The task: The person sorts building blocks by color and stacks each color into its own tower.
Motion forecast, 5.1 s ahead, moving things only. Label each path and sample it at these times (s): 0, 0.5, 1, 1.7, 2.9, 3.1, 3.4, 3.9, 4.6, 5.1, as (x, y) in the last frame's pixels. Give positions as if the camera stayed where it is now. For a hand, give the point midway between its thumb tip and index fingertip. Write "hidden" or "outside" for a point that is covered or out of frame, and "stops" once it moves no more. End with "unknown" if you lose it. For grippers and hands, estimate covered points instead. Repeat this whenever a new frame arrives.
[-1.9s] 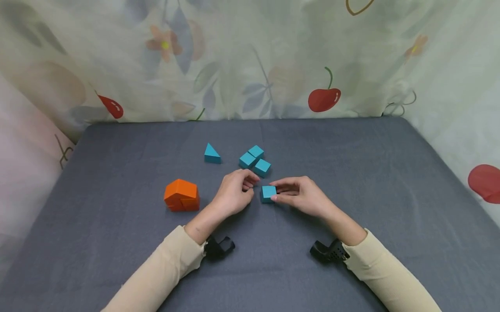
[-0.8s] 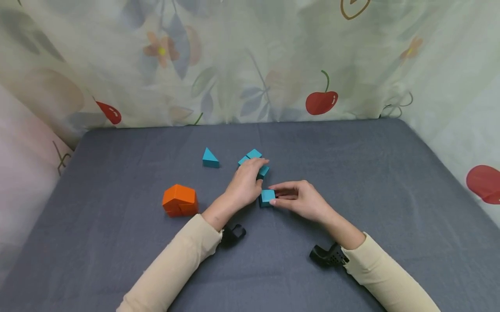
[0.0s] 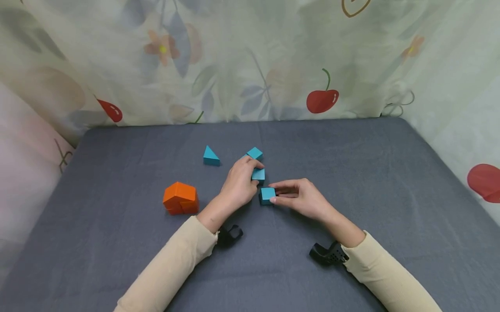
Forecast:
teal cube block: (259, 177) (250, 186) (250, 194) (253, 195) stops
teal cube block: (245, 162) (245, 162) (245, 162) (245, 162) (245, 162) (247, 162) (248, 163) (248, 162) (266, 181) (269, 189)
left hand: (261, 173) (253, 182) (254, 190) (258, 192) (250, 159) (249, 160) (247, 160) (247, 160) (265, 177) (270, 187)

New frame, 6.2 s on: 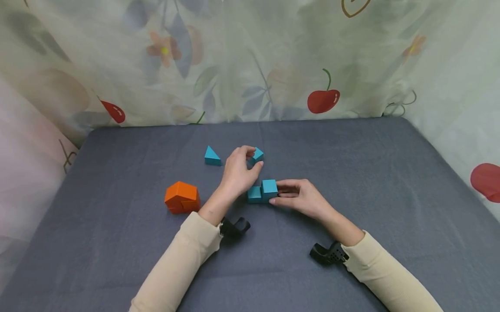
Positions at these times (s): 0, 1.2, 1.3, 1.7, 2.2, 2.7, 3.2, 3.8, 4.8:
teal cube block: (258, 156) (256, 155) (256, 156) (256, 158) (253, 164) (252, 176) (254, 184) (254, 188) (255, 188)
left hand: (259, 156) (255, 154) (255, 154) (256, 157) (254, 163) (252, 174) (253, 181) (255, 185) (261, 179)

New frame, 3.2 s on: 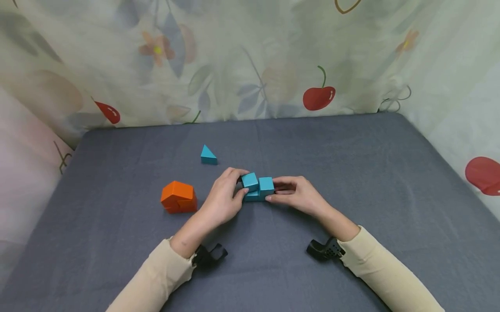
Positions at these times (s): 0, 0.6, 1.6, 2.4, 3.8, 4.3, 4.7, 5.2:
teal triangular block: (208, 155) (208, 155) (208, 155) hidden (209, 154) (213, 155) (216, 153) (226, 153)
left hand: (250, 180) (251, 183) (257, 177) (231, 147) (211, 152) (216, 151) (220, 147) (229, 147)

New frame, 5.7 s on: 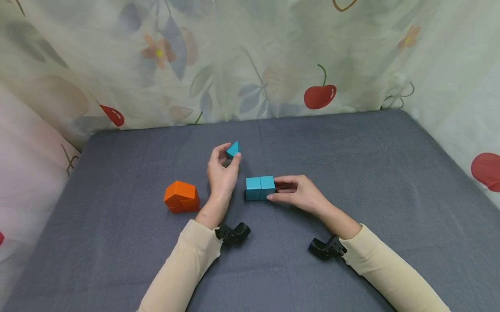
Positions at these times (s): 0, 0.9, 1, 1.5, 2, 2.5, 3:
teal triangular block: (234, 151) (242, 156) (243, 156) (245, 160) (257, 171) (260, 179) (261, 180)
left hand: (236, 149) (241, 152) (242, 152) (246, 157) (257, 168) (263, 175) (265, 177)

